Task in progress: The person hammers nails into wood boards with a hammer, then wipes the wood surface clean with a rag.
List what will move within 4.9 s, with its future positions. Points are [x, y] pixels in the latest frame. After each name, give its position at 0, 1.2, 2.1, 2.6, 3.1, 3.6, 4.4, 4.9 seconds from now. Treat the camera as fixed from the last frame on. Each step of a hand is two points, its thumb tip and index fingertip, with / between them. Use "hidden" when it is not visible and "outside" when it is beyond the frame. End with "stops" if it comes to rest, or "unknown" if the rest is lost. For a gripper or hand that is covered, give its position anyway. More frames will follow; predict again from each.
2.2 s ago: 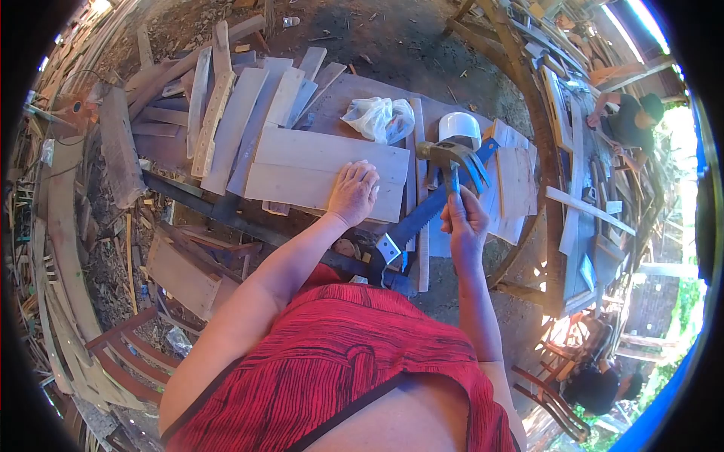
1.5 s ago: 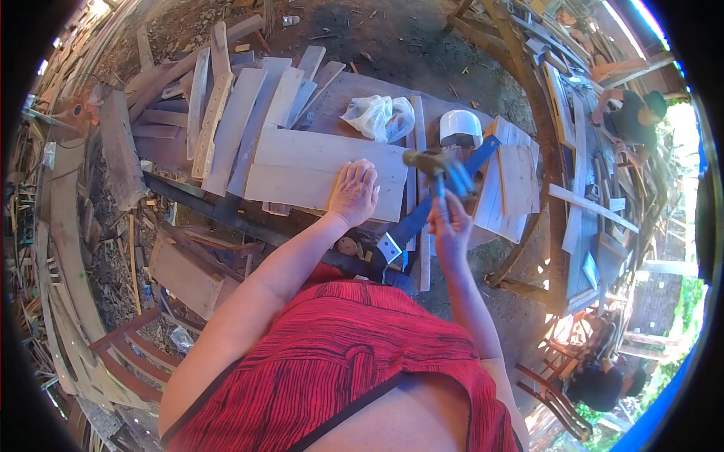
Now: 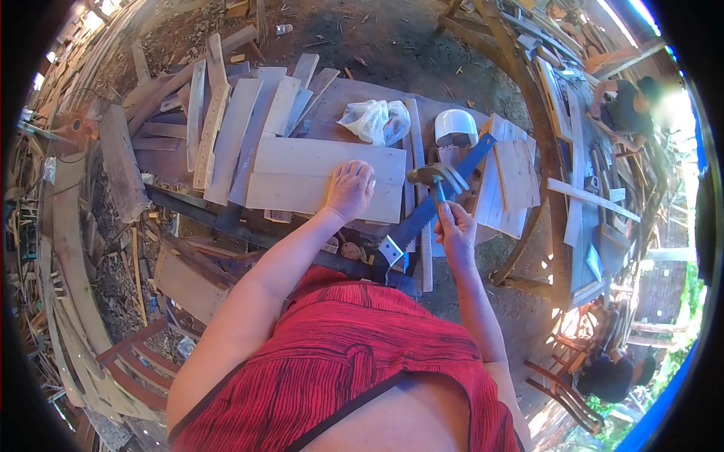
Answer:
claw hammer with blue handle: [439, 191] [423, 191] [415, 199] [413, 197] [413, 203] [415, 200] [439, 187] [434, 186]
right hand: [441, 205]/[434, 206] [424, 201]/[423, 204] [417, 207]/[417, 209] [414, 206]/[419, 215] [411, 209]/[417, 217] [414, 210]/[415, 209] [435, 203]/[431, 195] [433, 202]/[430, 194]

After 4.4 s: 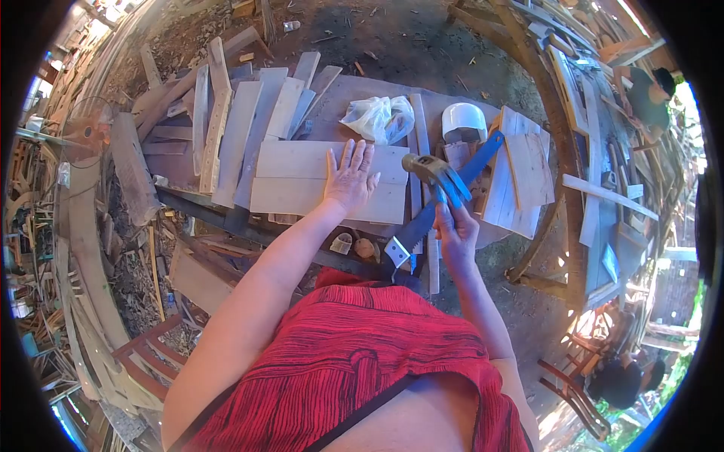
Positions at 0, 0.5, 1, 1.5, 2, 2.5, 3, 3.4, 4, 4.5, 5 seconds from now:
claw hammer with blue handle: [439, 190] [434, 189] [432, 188] [428, 191] [424, 204] [419, 213] [429, 191] [422, 190] [423, 191] [426, 180] [411, 156]
right hand: [435, 207]/[432, 198] [432, 206]/[430, 197] [430, 207]/[431, 193] [428, 205]/[428, 196] [425, 214]/[424, 212] [421, 224]/[422, 224] [428, 209]/[424, 201] [422, 204]/[419, 201] [423, 206]/[421, 197] [425, 194]/[422, 198] [414, 167]/[416, 168]

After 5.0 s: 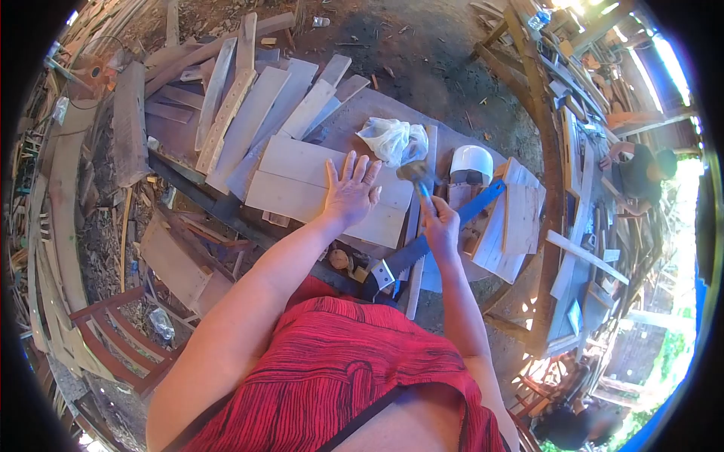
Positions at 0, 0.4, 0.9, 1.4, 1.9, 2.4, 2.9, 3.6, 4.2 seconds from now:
claw hammer with blue handle: [422, 189] [418, 192] [448, 249] [446, 283] [433, 274] stops
left hand: [378, 187]/[376, 160] [377, 191]/[376, 163] [385, 186]/[381, 160] [408, 180]/[394, 174] stops
right hand: [423, 200]/[423, 201] [418, 198]/[420, 202] [446, 254]/[442, 256] [442, 294]/[446, 293] [427, 286]/[435, 284] stops

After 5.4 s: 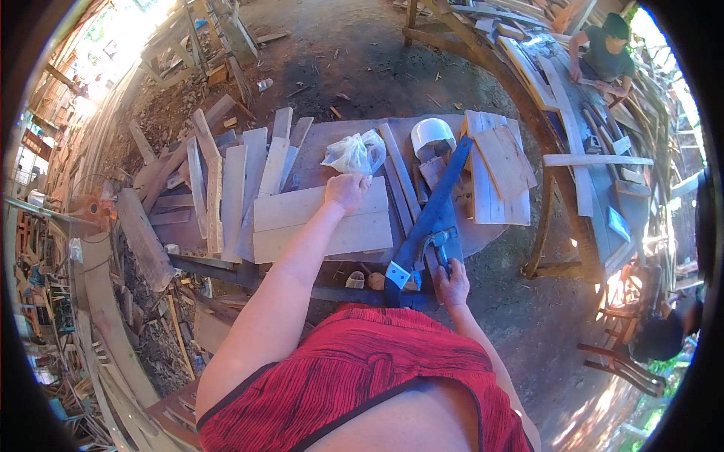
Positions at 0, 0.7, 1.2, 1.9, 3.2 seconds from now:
claw hammer with blue handle: [441, 252] [443, 254] [441, 255] [424, 265] [424, 265]
left hand: [368, 178]/[361, 184] [363, 220]/[357, 195] [363, 224]/[358, 199] [360, 255]/[358, 218] unknown
right hand: [442, 268]/[449, 261] [442, 268]/[450, 259] [444, 268]/[452, 258] [381, 253]/[389, 233] [416, 223]/[418, 223]

